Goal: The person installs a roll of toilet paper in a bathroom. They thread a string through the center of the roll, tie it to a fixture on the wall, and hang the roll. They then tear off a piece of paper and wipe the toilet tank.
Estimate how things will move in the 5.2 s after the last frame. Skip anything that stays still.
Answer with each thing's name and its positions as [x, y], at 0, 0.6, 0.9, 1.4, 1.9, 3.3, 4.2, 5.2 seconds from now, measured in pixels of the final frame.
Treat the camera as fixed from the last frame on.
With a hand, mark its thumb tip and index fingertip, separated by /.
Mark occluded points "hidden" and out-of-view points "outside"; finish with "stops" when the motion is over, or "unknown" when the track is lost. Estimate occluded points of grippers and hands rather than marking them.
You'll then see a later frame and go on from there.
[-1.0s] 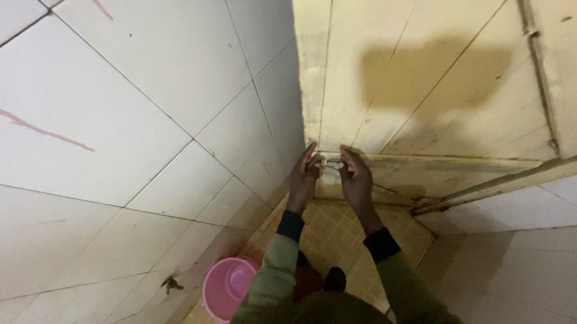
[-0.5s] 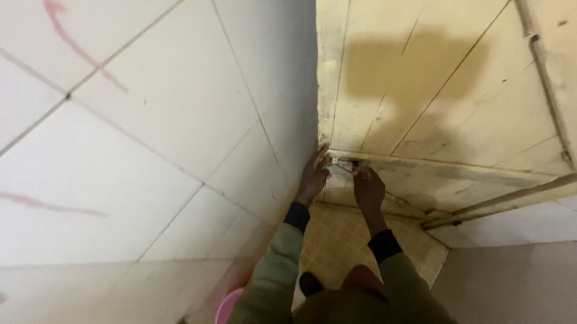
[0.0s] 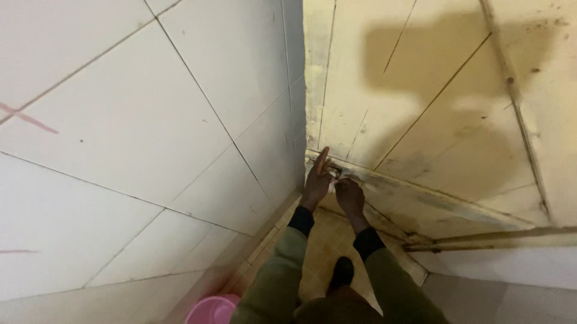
pale yellow wooden door: [433, 140] [421, 156] [421, 156] [421, 154] [418, 149] [402, 182] stops
left hand: [330, 177]/[328, 148] [340, 170]/[338, 144] [345, 167]/[343, 141] [344, 165]/[344, 139] [342, 165]/[337, 143] [276, 244]/[266, 224] [223, 295]/[216, 285] outside
right hand: [338, 185]/[339, 186] [339, 173]/[338, 174] [339, 171]/[342, 167] [340, 166]/[335, 167] [330, 165]/[327, 169] [312, 195]/[307, 195] [258, 253]/[254, 250] [183, 307]/[185, 312]

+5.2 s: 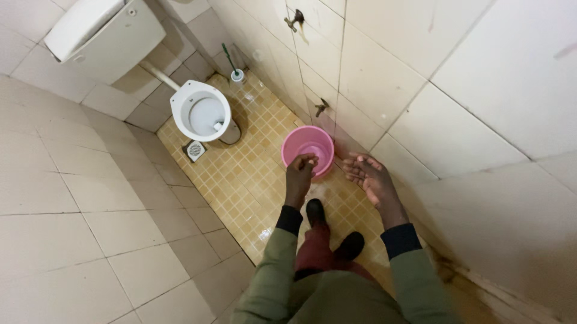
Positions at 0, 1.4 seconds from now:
left hand: [310, 162]/[314, 156] [318, 112]/[319, 111]
right hand: [360, 158]/[351, 155] [326, 135]/[322, 138]

